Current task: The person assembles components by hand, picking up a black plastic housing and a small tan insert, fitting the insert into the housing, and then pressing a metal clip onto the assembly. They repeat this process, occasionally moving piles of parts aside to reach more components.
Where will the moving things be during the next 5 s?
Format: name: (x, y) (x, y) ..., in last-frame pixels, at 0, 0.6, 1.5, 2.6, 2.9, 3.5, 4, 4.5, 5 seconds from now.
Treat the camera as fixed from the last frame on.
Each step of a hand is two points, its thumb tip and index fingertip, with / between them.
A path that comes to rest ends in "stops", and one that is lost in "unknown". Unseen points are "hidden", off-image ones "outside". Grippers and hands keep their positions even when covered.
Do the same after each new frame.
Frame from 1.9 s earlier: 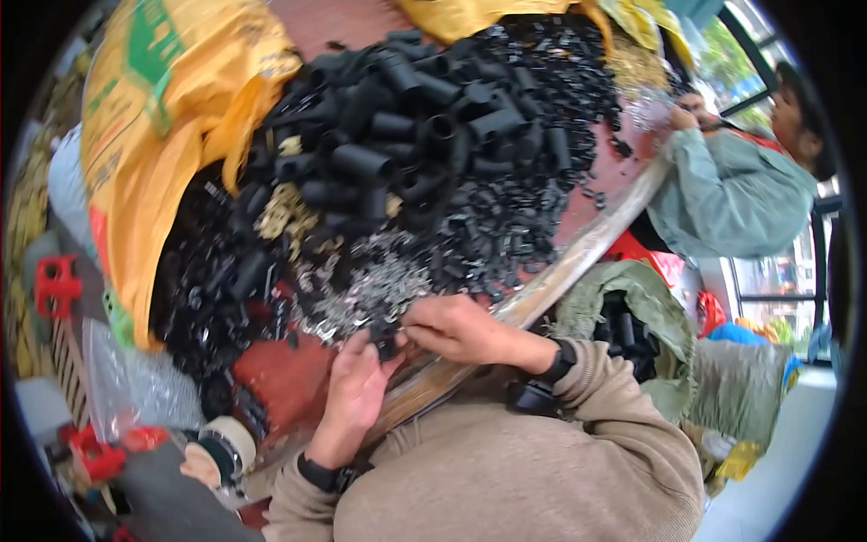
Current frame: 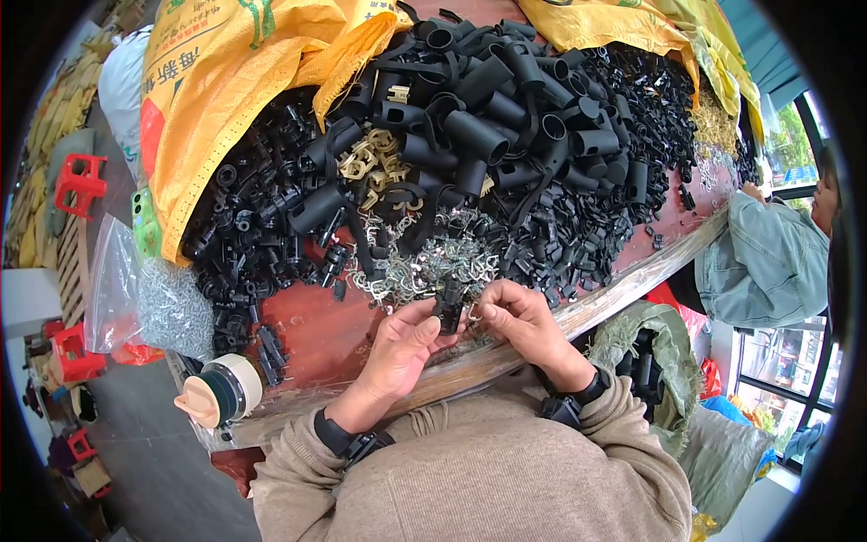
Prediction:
small black plastic housing: (450, 306) (463, 318) (465, 316) (467, 316) (468, 318) (446, 321) (430, 322) stops
black plastic tube with strap: (475, 134) (475, 134) (475, 134) (475, 134) (475, 134) (475, 134) (475, 134) (458, 172) (440, 226)
small metal clip: (473, 312) (469, 326) (478, 328) (469, 331) (469, 333) (448, 337) (430, 340) hidden hidden
left hand: (432, 324)/(450, 301) (446, 328)/(461, 314) (448, 328)/(464, 312) (453, 326)/(466, 318) (455, 329)/(470, 319) (439, 338)/(451, 322) (421, 336)/(432, 324) (419, 334)/(429, 322) (418, 330)/(423, 316)
right hand: (482, 310)/(482, 314) (475, 330)/(480, 319) (485, 318)/(489, 319) (477, 330)/(480, 324) (477, 335)/(481, 329) (474, 328)/(482, 316) (464, 218)/(459, 201) (465, 231)/(464, 222) (473, 255)/(469, 245)

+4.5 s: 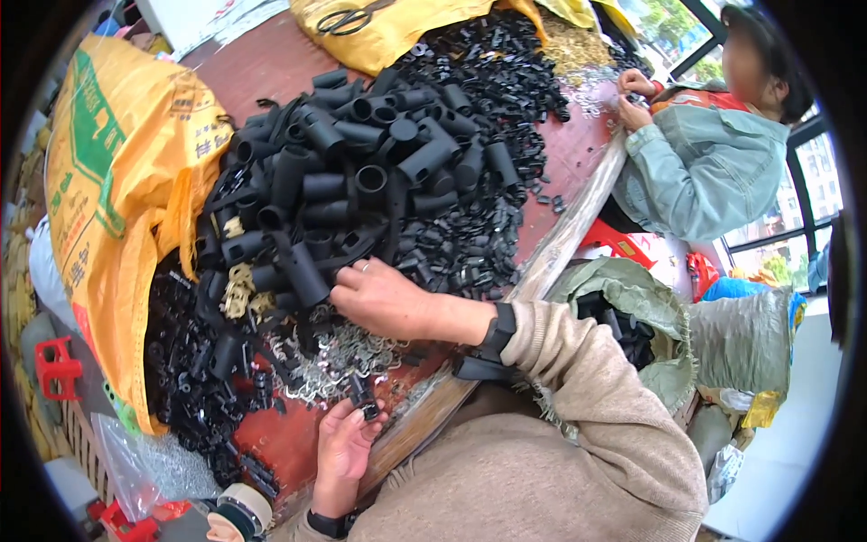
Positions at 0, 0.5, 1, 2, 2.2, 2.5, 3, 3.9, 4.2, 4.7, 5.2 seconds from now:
small black plastic housing: (363, 397) (361, 396) (360, 397) (355, 392) (355, 400) (348, 406) (360, 406) (366, 403) (374, 405) (380, 407) (371, 409)
black plastic tube with strap: (303, 275) (316, 325) stops
small tan insert: hidden hidden hidden hidden hidden (382, 312) (411, 345) (401, 364) (381, 424) (383, 417) (377, 423)
small tan insert: hidden hidden hidden hidden hidden (386, 315) (410, 352) hidden hidden hidden (385, 372)
left hand: (357, 413)/(364, 397) (355, 409)/(359, 393) (357, 411)/(364, 394) (353, 414)/(363, 391) (354, 420)/(362, 398) (347, 426)/(355, 404) (357, 428)/(364, 405) (362, 422)/(369, 400) (371, 424)/(377, 398) (370, 423)/(381, 402) (367, 424)/(379, 410)
right hand: (353, 309)/(347, 302) (368, 326)/(357, 322) (372, 331)/(355, 323) (375, 304)/(364, 288) (361, 267)/(352, 255) (389, 310)/(390, 304) (425, 338)/(419, 327) (406, 359)/(398, 357) (384, 414)/(375, 412) (379, 413)/(372, 404) (436, 366)/(428, 349)

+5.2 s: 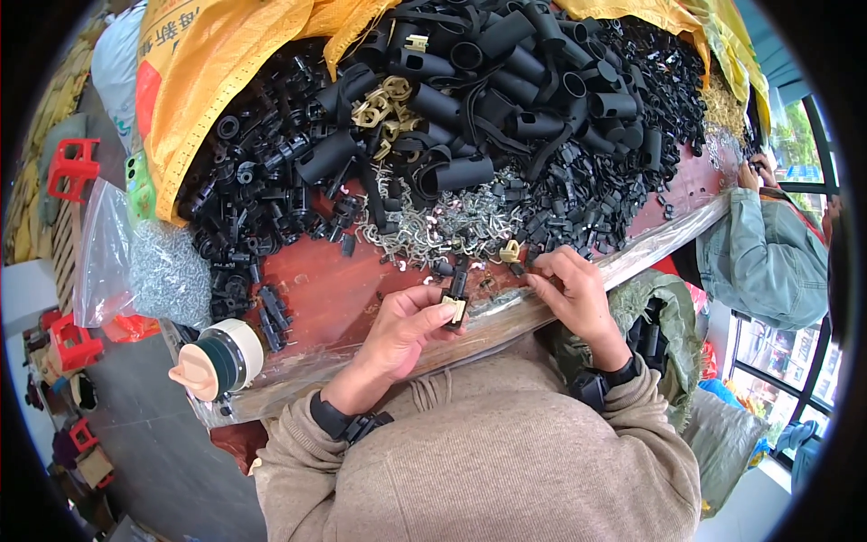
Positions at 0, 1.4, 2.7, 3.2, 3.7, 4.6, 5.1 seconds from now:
small black plastic housing: (455, 293) (450, 279) (466, 288) (454, 273) (453, 280) (477, 300) (458, 318)
black plastic tube with strap: (459, 175) (459, 175) (459, 177) (522, 156) (659, 199) (534, 292) (503, 321)
small tan insert: (454, 310) (450, 295) (459, 299) (447, 288) (439, 287) (464, 299) (455, 319)
left hand: (447, 306)/(458, 299) (444, 296)/(452, 286) (462, 300)/(470, 297) (445, 289)/(449, 273) (442, 293)/(444, 271) (464, 303)/(465, 289) (460, 326)/(457, 306)
right hand: (530, 283)/(534, 261) (510, 283)/(506, 259) (488, 195)/(484, 165) (527, 188)/(529, 149) (678, 192)/(647, 165) (518, 320)/(512, 276) (493, 339)/(482, 299)

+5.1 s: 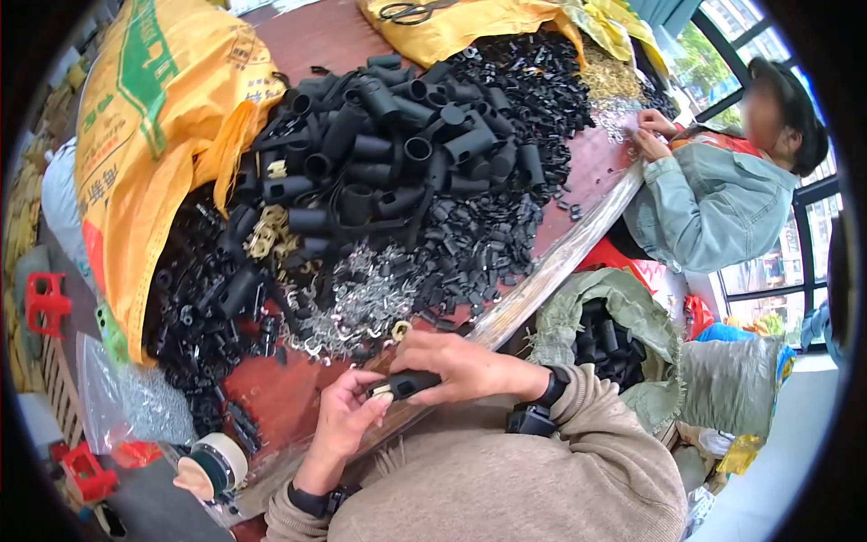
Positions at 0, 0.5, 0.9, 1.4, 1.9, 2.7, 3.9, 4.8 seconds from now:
black plastic tube with strap: (415, 383) (418, 371) (416, 383) (419, 377) (408, 362) (418, 363) hidden hidden
small tan insert: (382, 392) (389, 374) hidden hidden hidden hidden hidden hidden
small black plastic housing: hidden hidden hidden hidden hidden hidden (275, 332) (362, 399)
left hand: (387, 397)/(382, 380) (392, 377)/(393, 364) (391, 386)/(389, 361) (407, 392)/(399, 350) (401, 376)/(394, 341) (409, 372)/(398, 341) (284, 350)/(262, 323) (302, 404)/(308, 387)
right hand: (416, 400)/(393, 370) (413, 393)/(394, 362) (436, 423)/(377, 372) (437, 422)/(373, 369) (413, 397)/(370, 341) (430, 348)/(377, 342) (510, 334)/(502, 313) (306, 347)/(297, 345)

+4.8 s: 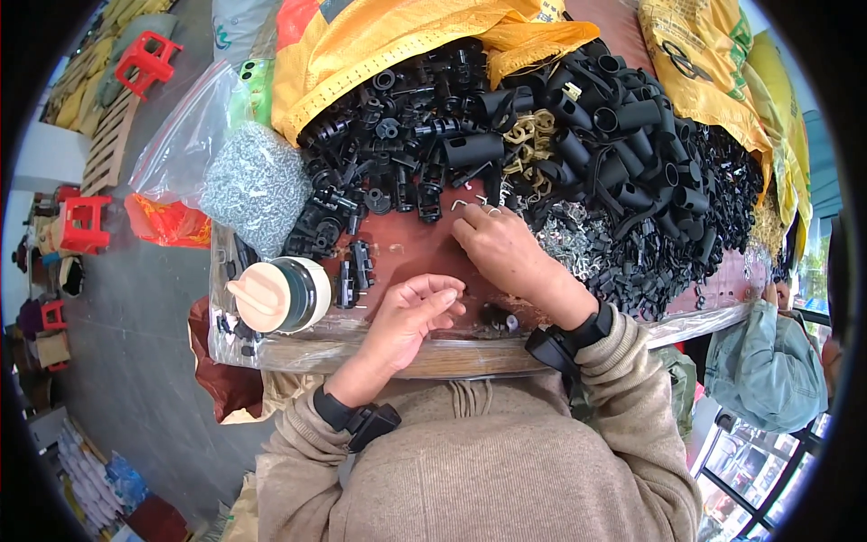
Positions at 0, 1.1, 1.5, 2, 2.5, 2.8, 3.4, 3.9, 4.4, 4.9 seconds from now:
small black plastic housing: (496, 317) (496, 317) (496, 317) (496, 317) (524, 322) (536, 299) (530, 311) (538, 311) (535, 304) (525, 307)
small metal clip: (459, 206) (493, 279) (529, 289) (542, 296) (556, 297) (541, 316) (535, 313) hidden hidden hidden
left hand: (447, 295)/(459, 284) (491, 290)/(494, 270) (522, 291)/(520, 289) (529, 299)/(522, 285) (520, 329)/(526, 304) (528, 291)/(539, 286) (527, 301)/(540, 306) (534, 323)/(542, 321) (524, 314)/(532, 310) (517, 309)/(528, 304)
right hand: (474, 247)/(470, 239) (506, 287)/(504, 275) (536, 295)/(535, 282) (548, 298)/(553, 286) (559, 314)/(566, 298) (547, 317)/(554, 303) (541, 322)/(545, 299) (538, 339)/(532, 319) (536, 327)/(530, 307) (548, 341)/(550, 313)

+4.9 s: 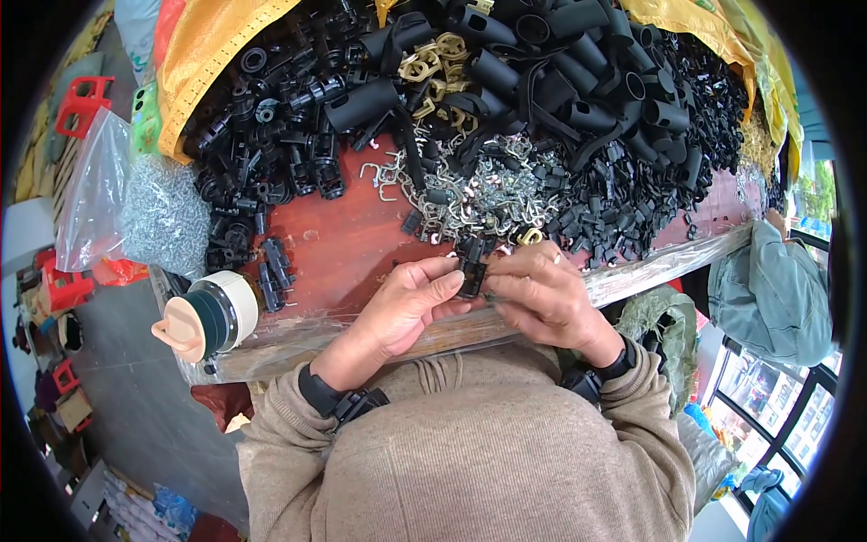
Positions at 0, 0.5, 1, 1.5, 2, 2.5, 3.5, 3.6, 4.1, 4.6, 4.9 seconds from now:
small black plastic housing: (471, 270) (471, 264) (472, 265) (474, 262) (470, 265) (471, 263) (473, 259) (474, 258) (479, 257) stops
right hand: (504, 306)/(496, 276) (491, 328)/(473, 284) (489, 331)/(473, 286) (488, 321)/(478, 283) (494, 316)/(478, 274) (531, 219)/(535, 209) (530, 238)/(530, 247) (522, 246)/(524, 259) (502, 276)/(508, 275) (503, 278)/(508, 273) (510, 267)/(518, 270)

